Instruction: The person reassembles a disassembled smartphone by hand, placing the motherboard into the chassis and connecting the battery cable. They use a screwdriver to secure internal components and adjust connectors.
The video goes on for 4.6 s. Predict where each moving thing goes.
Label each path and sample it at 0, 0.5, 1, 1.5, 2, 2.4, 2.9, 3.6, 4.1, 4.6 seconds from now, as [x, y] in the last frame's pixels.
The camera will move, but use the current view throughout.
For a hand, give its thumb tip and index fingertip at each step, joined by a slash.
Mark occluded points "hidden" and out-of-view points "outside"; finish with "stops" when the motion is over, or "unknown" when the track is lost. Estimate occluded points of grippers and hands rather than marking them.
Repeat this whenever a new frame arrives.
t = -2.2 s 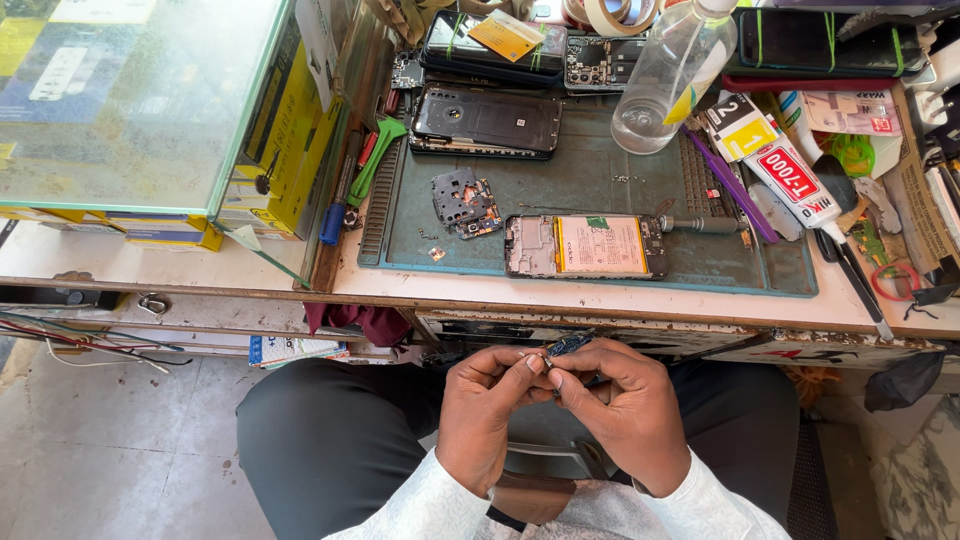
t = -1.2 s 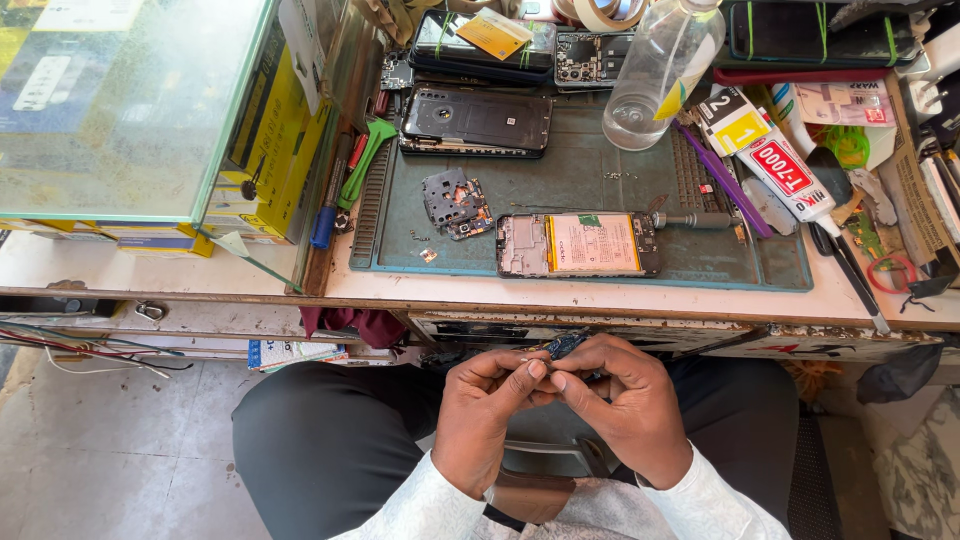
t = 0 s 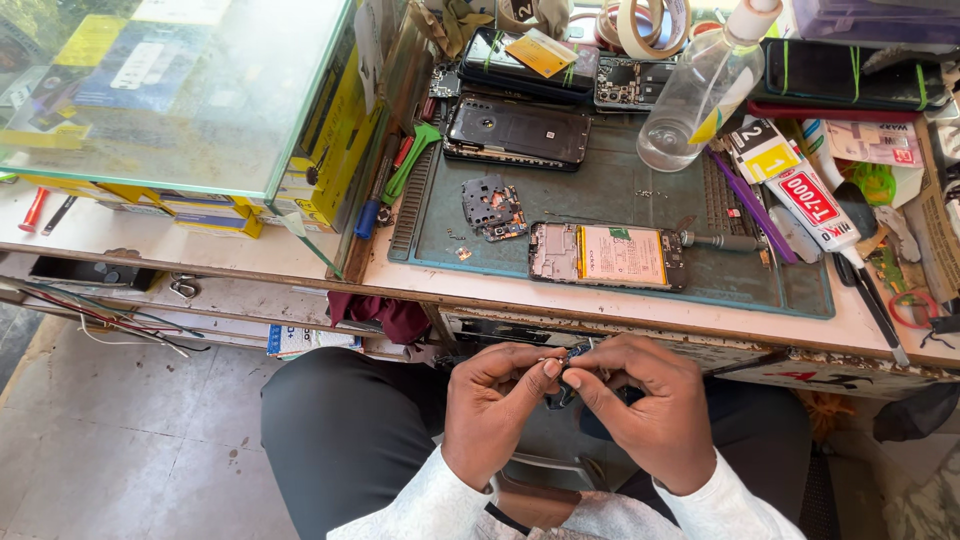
small flex cable with connector: [562, 364] [557, 357] [542, 385] [556, 406] [578, 401] [569, 390] [561, 370] [565, 324] [561, 273] [564, 278]
thin small strip: hidden hidden hidden hidden hidden hidden [594, 354] [595, 306] [606, 277] [602, 283]
left hand: [553, 368]/[562, 354] [540, 369]/[542, 352] [522, 414]/[524, 396] [532, 402]/[541, 393] [567, 394]/[579, 399] [564, 393]/[573, 399] [553, 365]/[560, 368] [557, 325]/[567, 326] [531, 266]/[529, 252] [543, 275]/[541, 260]
right hand: [574, 379]/[575, 362] [577, 364]/[573, 345] [568, 370]/[564, 367] [586, 408]/[579, 393] [594, 409]/[591, 391] [585, 397]/[580, 380] [571, 387]/[582, 366] [579, 329]/[585, 311] [597, 295]/[597, 281] [590, 301]/[591, 286]

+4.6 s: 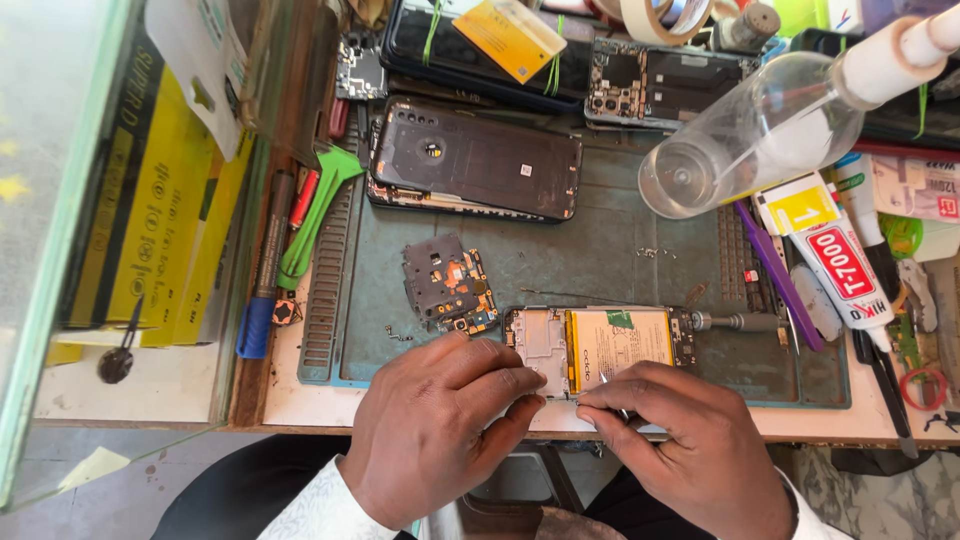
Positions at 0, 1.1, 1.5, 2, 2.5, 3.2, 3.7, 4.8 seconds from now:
purple plastic pry tool: [778, 274] [778, 274] [778, 274] [778, 274] [778, 274] [805, 240] [806, 206] [845, 232]
small flex cable with connector: [559, 397] [569, 395] [569, 397] [578, 396] [575, 384] stops
thin small strip: [605, 381] hidden hidden hidden hidden [762, 365] stops
left hand: [533, 408]/[529, 383] [546, 427]/[555, 391] [553, 424]/[557, 396] [545, 425]/[560, 389] [554, 409]/[564, 381] [554, 403]/[559, 380] [561, 404]/[563, 380] [563, 407]/[568, 380]
right hand: [592, 420]/[593, 398] [588, 413]/[592, 398] [590, 413]/[593, 397] [605, 414]/[602, 395] [780, 388]/[787, 367] [833, 300]/[849, 278] [795, 262]/[804, 257] [806, 243]/[821, 233]

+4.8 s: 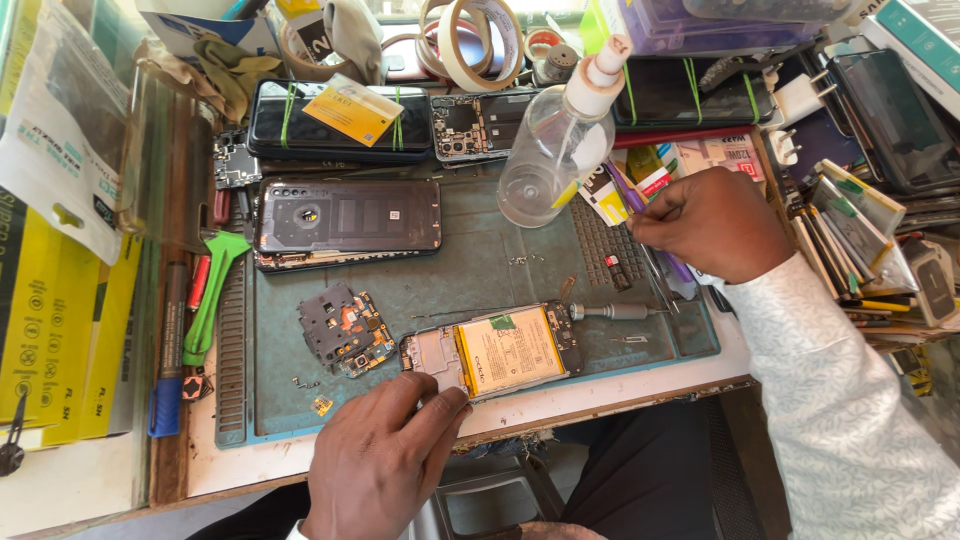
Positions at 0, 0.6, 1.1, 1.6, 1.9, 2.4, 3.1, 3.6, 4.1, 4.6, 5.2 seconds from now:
metal spudger: [654, 278] [728, 284] [634, 300] [647, 314] [591, 290] [541, 312] [520, 314] [516, 319] [519, 333] [522, 327] [515, 327]
right hand: [636, 233]/[648, 223] [711, 260]/[718, 266] [640, 329]/[629, 320] [672, 339]/[651, 321] [583, 310]/[567, 307] [518, 339]/[520, 338] [493, 344]/[495, 340] [488, 347]/[492, 345] [485, 363]/[495, 360] [491, 353]/[498, 349] [482, 356]/[491, 352]

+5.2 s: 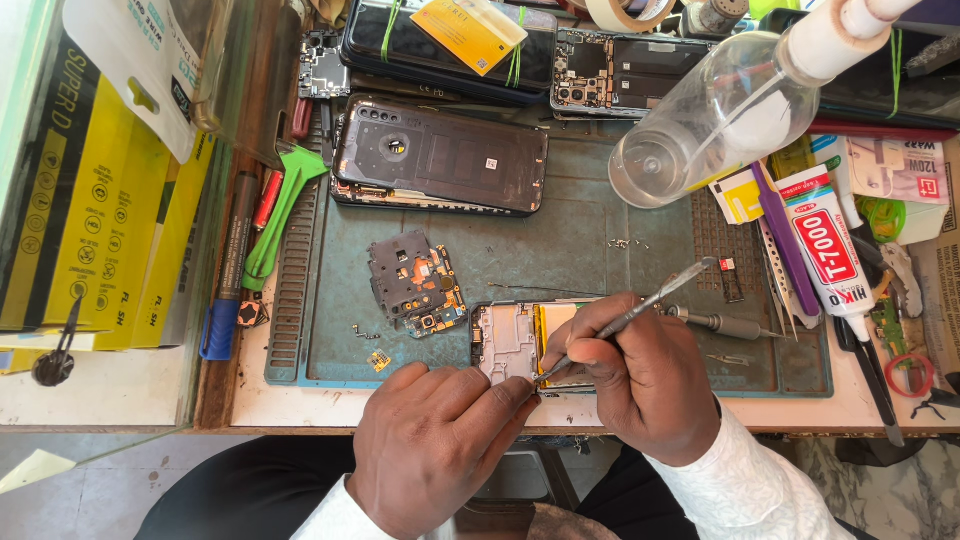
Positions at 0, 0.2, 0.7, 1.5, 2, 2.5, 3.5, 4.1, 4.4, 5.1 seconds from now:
metal spudger: [626, 320] [623, 311] [623, 299] [612, 299] [602, 282] [582, 282] [619, 282] [753, 338] [801, 362] [846, 367]
right hand: [578, 346]/[581, 339] [583, 339]/[580, 333] [592, 322]/[583, 320] [580, 324]/[578, 325] [576, 303]/[569, 309] [555, 308]/[557, 314] [593, 302]/[583, 306] [708, 355]/[693, 337] [771, 370]/[748, 351] [843, 350]/[821, 349]

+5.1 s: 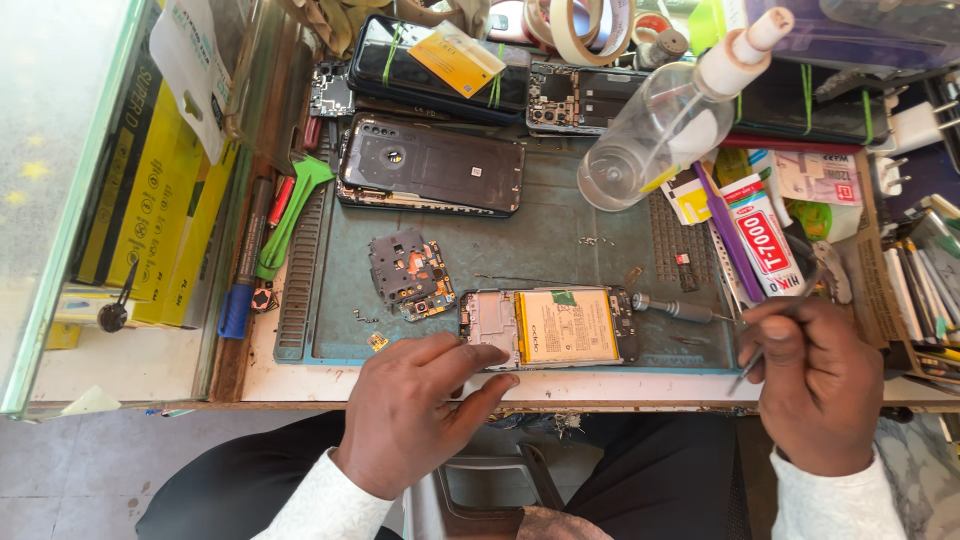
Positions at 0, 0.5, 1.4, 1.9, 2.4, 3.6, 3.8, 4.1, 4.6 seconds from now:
metal spudger: [774, 333] [755, 324] [757, 306] [622, 276] [608, 282] [591, 287] [582, 295] stops
right hand: [768, 317]/[755, 322] [734, 335]/[731, 325] [751, 312]/[724, 307] [565, 321]/[584, 284] [559, 329]/[572, 293] [541, 338]/[554, 304] [532, 348]/[549, 314] stops

